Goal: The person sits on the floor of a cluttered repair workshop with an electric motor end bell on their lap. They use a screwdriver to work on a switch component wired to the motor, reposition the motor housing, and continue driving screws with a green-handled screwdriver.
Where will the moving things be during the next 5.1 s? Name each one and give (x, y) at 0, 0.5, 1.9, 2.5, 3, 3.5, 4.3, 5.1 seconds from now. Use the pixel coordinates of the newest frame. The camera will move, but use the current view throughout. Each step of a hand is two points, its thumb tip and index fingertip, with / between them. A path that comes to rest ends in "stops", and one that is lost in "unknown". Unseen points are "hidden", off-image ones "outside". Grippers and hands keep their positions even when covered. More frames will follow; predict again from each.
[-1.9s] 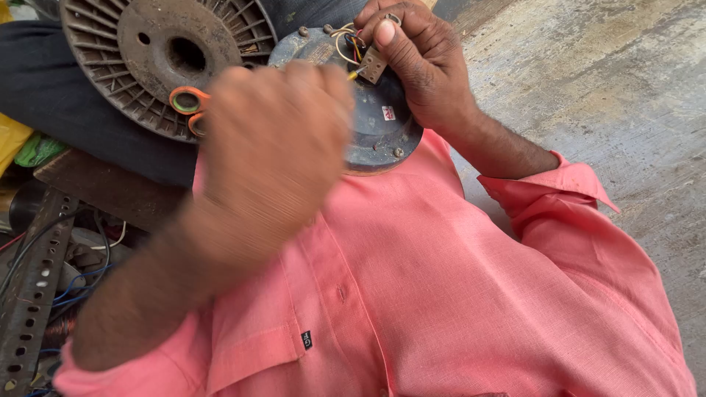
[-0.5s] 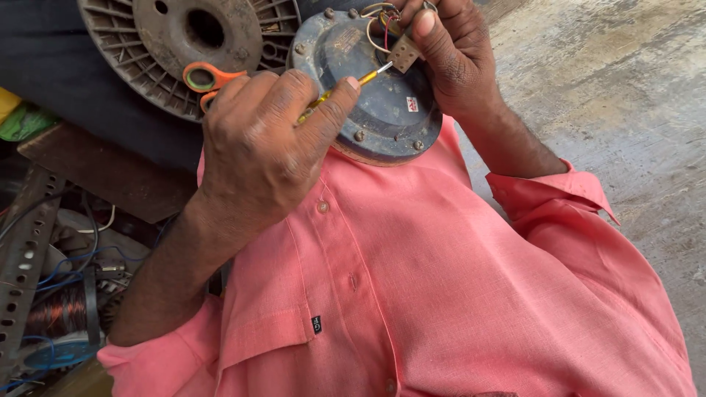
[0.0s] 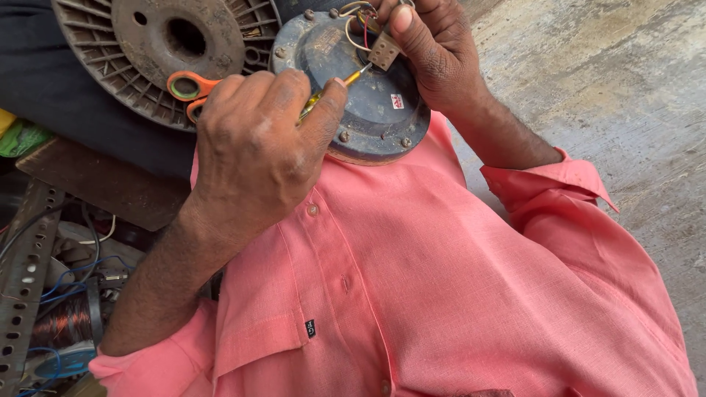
round blue-grey motor housing: (351, 85) (349, 85) (380, 95) (364, 91) (352, 87) (353, 83) (353, 87) (353, 90)
yellow tester screwdriver: (325, 94) (357, 77) hidden (375, 54) hidden hidden (339, 79) (348, 74)
left hand: (323, 108)/(333, 83) (342, 107)/(340, 86) (343, 90)/(335, 75) (366, 58)/(361, 45) unknown
right hand: (404, 21)/(386, 31) (401, 19)/(383, 29) (397, 15)/(386, 28) (413, 14)/(394, 26) (414, 21)/(394, 28) (412, 74)/(396, 19) (371, 87)/(398, 34) (365, 89)/(397, 37)

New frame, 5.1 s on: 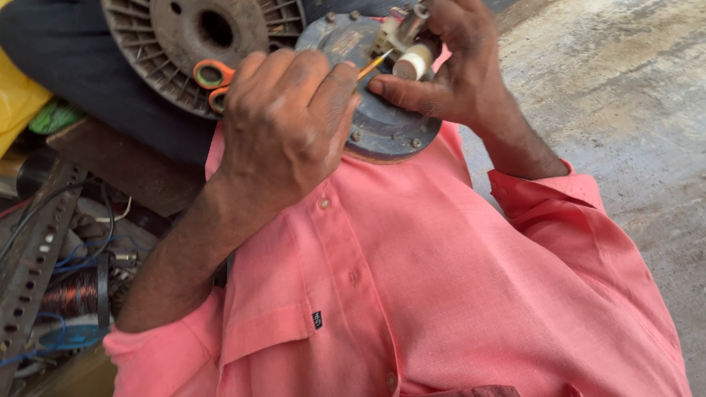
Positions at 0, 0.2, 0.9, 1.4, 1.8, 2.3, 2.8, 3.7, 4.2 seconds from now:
round blue-grey motor housing: (368, 90) (371, 91) (371, 91) (380, 100) (377, 96) (384, 100) (392, 109) (399, 130) (414, 134)
yellow tester screwdriver: (364, 72) (368, 70) (372, 58) (378, 58) (360, 75) (373, 66) (384, 55) hidden hidden
terminal block with white capacitor: (402, 51) (404, 49) (402, 46) (403, 52) (410, 50) (407, 50) (411, 47) (422, 54) (434, 51)
left hand: (352, 99)/(345, 71) (359, 96)/(351, 70) (386, 51)/(354, 51) (351, 84)/(349, 68) (349, 96)/(349, 64) (354, 85)/(349, 68) (382, 72)/(361, 64) (376, 76)/(360, 63) (391, 59)/(372, 45)
right hand: (380, 90)/(414, 43) (383, 90)/(414, 38) (371, 76)/(409, 38) (370, 73)/(430, 43) (377, 81)/(406, 43) (376, 84)/(400, 32) (372, 74)/(405, 35) (381, 79)/(406, 37) (389, 53)/(413, 31)

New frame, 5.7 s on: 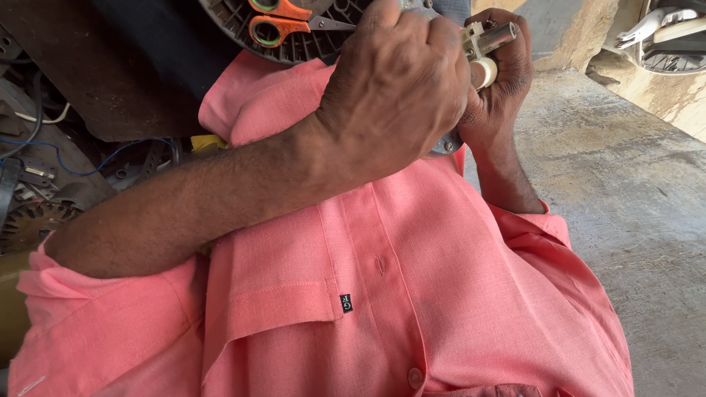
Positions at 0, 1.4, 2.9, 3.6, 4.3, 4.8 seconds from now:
round blue-grey motor housing: (446, 141) (453, 145) (449, 143) (433, 110) (424, 102) (422, 96)
yellow tester screwdriver: hidden hidden hidden (496, 47) (474, 85) (469, 89)
left hand: (442, 71)/(423, 68) (485, 69)/(477, 43) (448, 63)/(444, 32) (469, 44)/(496, 23) (457, 54)/(453, 58) (465, 65)/(450, 64)
right hand: (462, 73)/(470, 30) (450, 50)/(473, 26) (449, 60)/(467, 34) (539, 68)/(476, 23) (559, 35)/(485, 3) (545, 23)/outside

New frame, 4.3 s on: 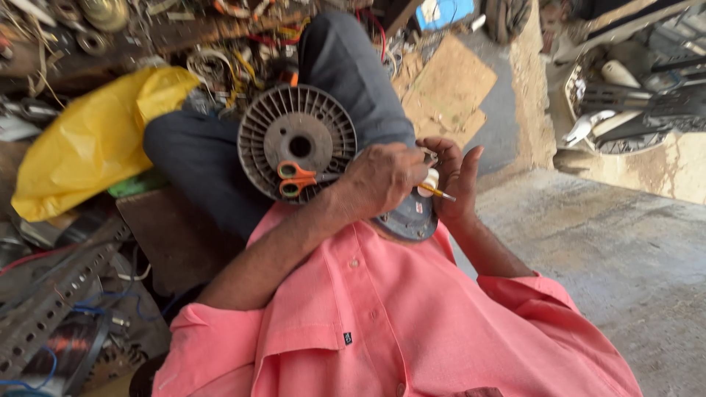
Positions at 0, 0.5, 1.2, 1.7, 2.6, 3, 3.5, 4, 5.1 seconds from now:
round blue-grey motor housing: (408, 212) (406, 208) (407, 217) (408, 215) (409, 219) (411, 223) (411, 218) (412, 213) (394, 198)
yellow tester screwdriver: (432, 191) (429, 194) (433, 200) (433, 197) (439, 210) (445, 209) (445, 192) (438, 183) hidden
left hand: (414, 176)/(412, 178) (420, 180)/(411, 182) (421, 185)/(416, 186) (424, 181)/(415, 182) (428, 185)/(421, 186) (433, 185)/(426, 180) (424, 171)/(414, 173) (426, 178)/(418, 163) unknown
right hand: (482, 151)/(429, 144) (470, 146)/(424, 142) (468, 148)/(423, 145) (464, 147)/(422, 145) (453, 147)/(420, 149) (446, 149)/(422, 150) (445, 153)/(433, 152) (439, 157)/(432, 151) (433, 166)/(421, 155)

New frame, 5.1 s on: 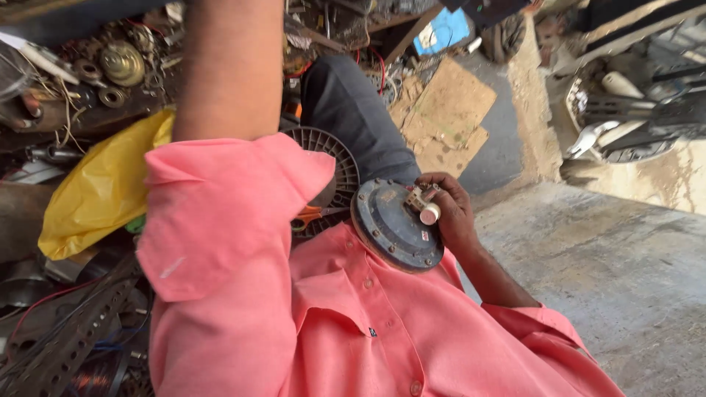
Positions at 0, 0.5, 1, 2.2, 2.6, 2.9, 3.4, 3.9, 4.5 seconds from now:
round blue-grey motor housing: (398, 224) (400, 228) (399, 229) (406, 229) (405, 225) (406, 228) (400, 218) (397, 215) (406, 206)
yellow tester screwdriver: hidden (398, 195) (408, 187) (424, 177) (418, 167) (414, 167) (291, 154) (343, 194) (360, 172)

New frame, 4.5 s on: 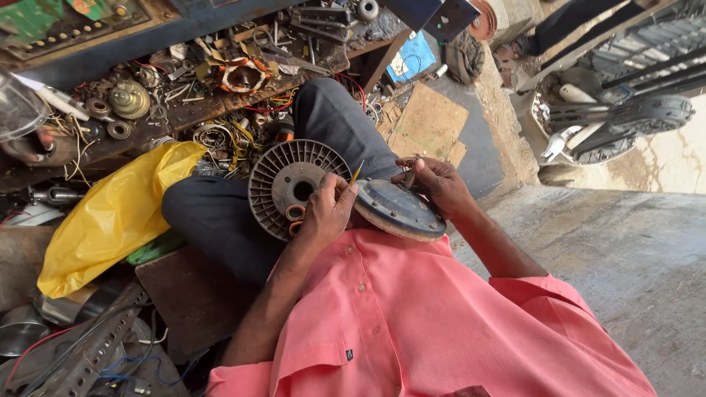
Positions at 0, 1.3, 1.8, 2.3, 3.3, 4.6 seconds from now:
round blue-grey motor housing: (399, 208) hidden hidden (309, 186) (304, 183) (312, 178)
left hand: (352, 187)/(345, 191) (243, 218)/(237, 221) (229, 235)/(226, 237) unknown

